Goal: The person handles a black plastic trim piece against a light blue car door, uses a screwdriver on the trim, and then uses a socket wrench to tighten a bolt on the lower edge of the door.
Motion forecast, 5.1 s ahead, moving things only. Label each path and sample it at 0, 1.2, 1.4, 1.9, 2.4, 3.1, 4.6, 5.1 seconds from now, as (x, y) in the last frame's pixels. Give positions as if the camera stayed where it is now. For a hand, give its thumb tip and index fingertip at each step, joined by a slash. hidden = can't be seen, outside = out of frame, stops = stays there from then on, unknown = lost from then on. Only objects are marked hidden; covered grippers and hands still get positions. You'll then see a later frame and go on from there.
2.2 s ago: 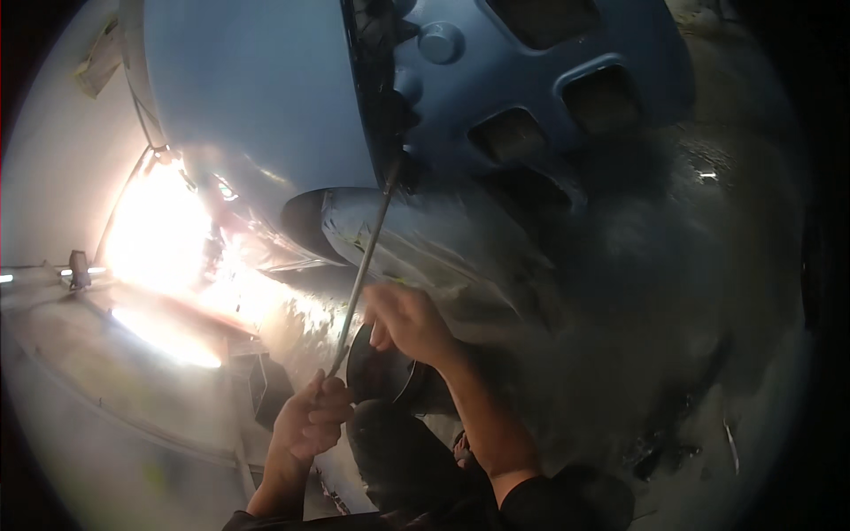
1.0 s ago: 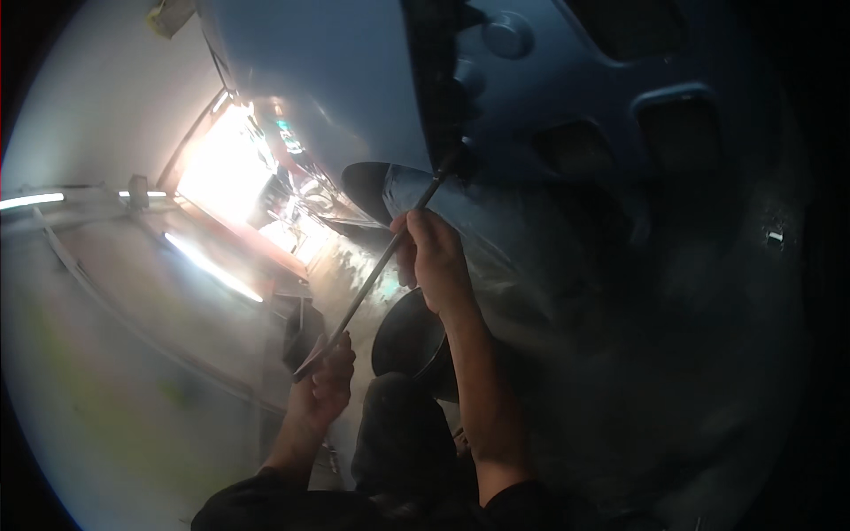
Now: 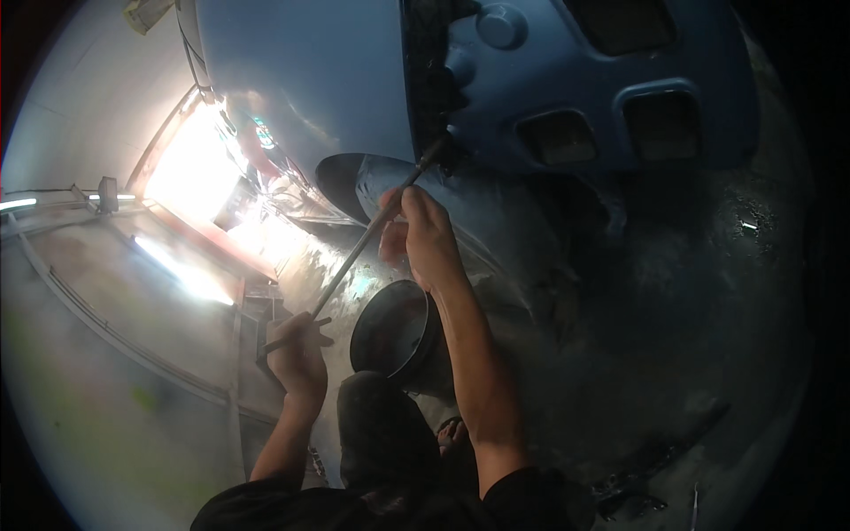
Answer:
metal T-handle socket wrench: (359, 248) (502, 343) (530, 393) (587, 413) (637, 427) (649, 452) (654, 444) (655, 444)
left hand: (316, 330)/(310, 321) (465, 351)/(465, 349) (512, 369)/(509, 367) (563, 425)/(566, 415) (625, 428)/(628, 421) (636, 451)/(634, 442) (643, 443)/(641, 435) (643, 443)/(640, 434)
right hand: (412, 189)/(386, 204) (683, 452)/(691, 453) outside (640, 529)/(651, 528) unknown

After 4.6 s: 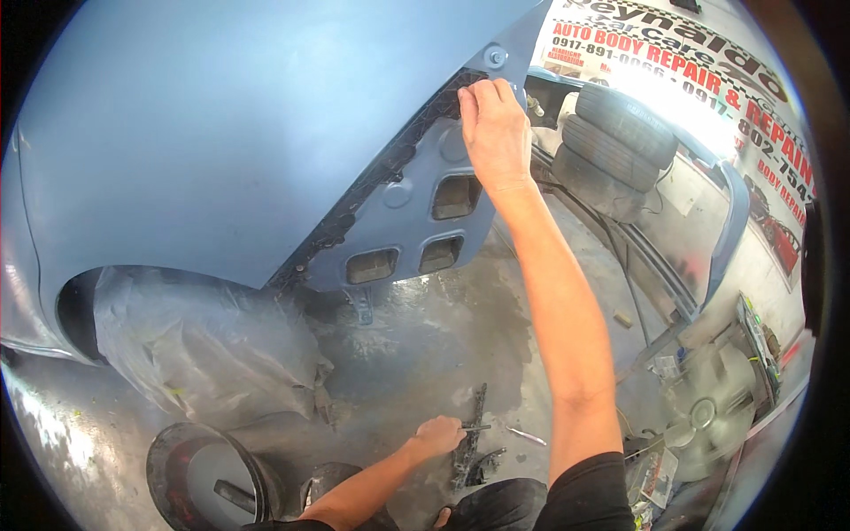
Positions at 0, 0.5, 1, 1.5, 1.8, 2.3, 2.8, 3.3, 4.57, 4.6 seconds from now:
metal T-handle socket wrench: (470, 429) (471, 428) (477, 425) (515, 416) (537, 415) (594, 222) (598, 194) (588, 173) (590, 184) (591, 184)
left hand: (464, 433)/(455, 434) (464, 433)/(454, 433) (472, 436)/(476, 439) (522, 455)/(524, 443) (509, 383)/(503, 388) (556, 176)/(574, 173) (524, 129)/(549, 122) (520, 123)/(546, 115) (527, 118)/(541, 123) (527, 119)/(541, 124)
right hand: (462, 95)/(474, 96) (475, 105)/(480, 94) (516, 372)/(536, 392) (530, 432)/(509, 439) (553, 428)/(529, 433) (647, 326)/(656, 288) (660, 285)/(655, 235) (687, 272)/(653, 221) (663, 302)/(678, 261) (663, 303)/(678, 262)

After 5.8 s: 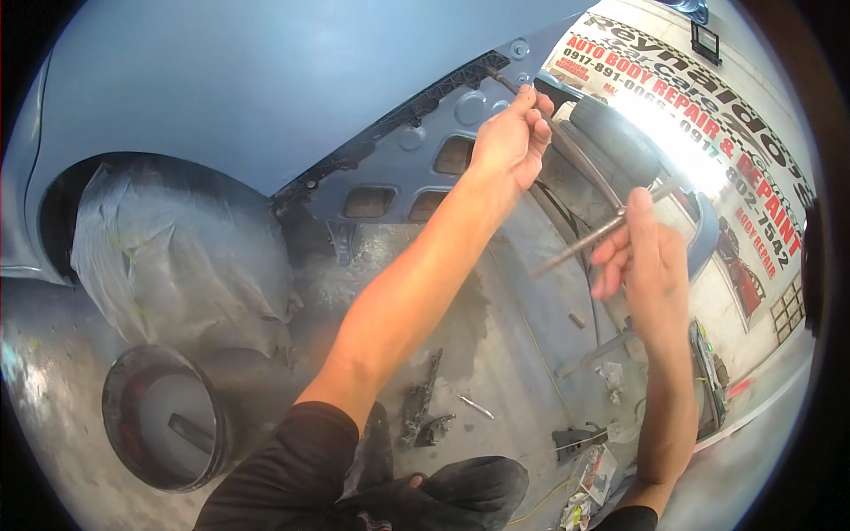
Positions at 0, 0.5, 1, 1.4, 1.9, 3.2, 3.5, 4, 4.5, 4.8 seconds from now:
metal T-handle socket wrench: (579, 158) (571, 160) (572, 164) (575, 153) (571, 156) (585, 152) (581, 154) (574, 166) (591, 150) (582, 320)
left hand: (525, 91)/(536, 97) (522, 89)/(531, 97) (519, 84)/(531, 94) (519, 80)/(526, 87) (517, 82)/(525, 90) (519, 77)/(526, 83) (516, 78)/(525, 84) (512, 77)/(520, 84) (512, 69)/(518, 76) (529, 180)/(532, 191)
right hand: (604, 230)/(619, 221) (588, 266)/(600, 257) (623, 241)/(627, 217) (615, 217)/(618, 174) (593, 206)/(605, 226) (637, 217)/(642, 192) (646, 225)/(657, 197) (661, 230)/(675, 184) (614, 224)/(617, 256) (567, 328)/(573, 335)

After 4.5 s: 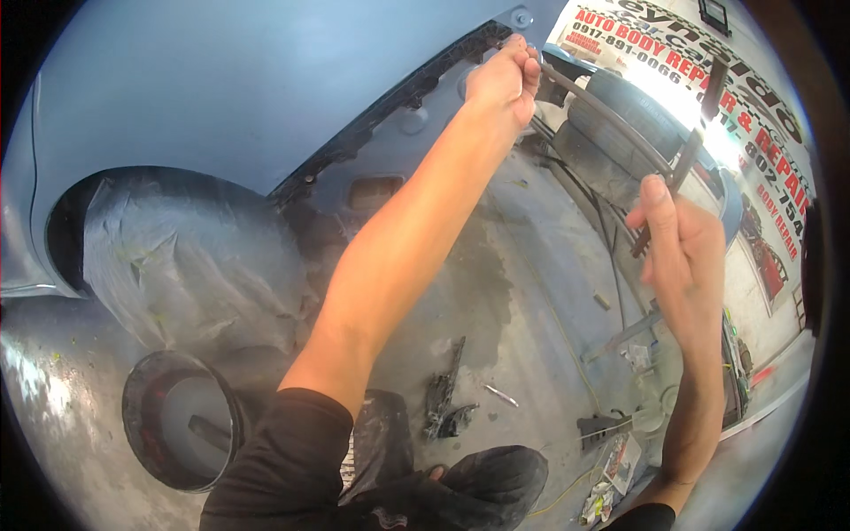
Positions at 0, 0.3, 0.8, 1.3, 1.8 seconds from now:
metal T-handle socket wrench: (611, 119) (608, 306) (527, 411) (516, 442) (520, 425)
left hand: (517, 36)/(524, 43) (546, 155)/(550, 166) (465, 369)/(456, 352) (431, 361)/(421, 348) (400, 343)/(386, 331)
right hand: (643, 204)/(647, 240) (592, 318)/(599, 325) (545, 429)/(533, 430) (515, 459)/(508, 459) (504, 450)/(508, 451)

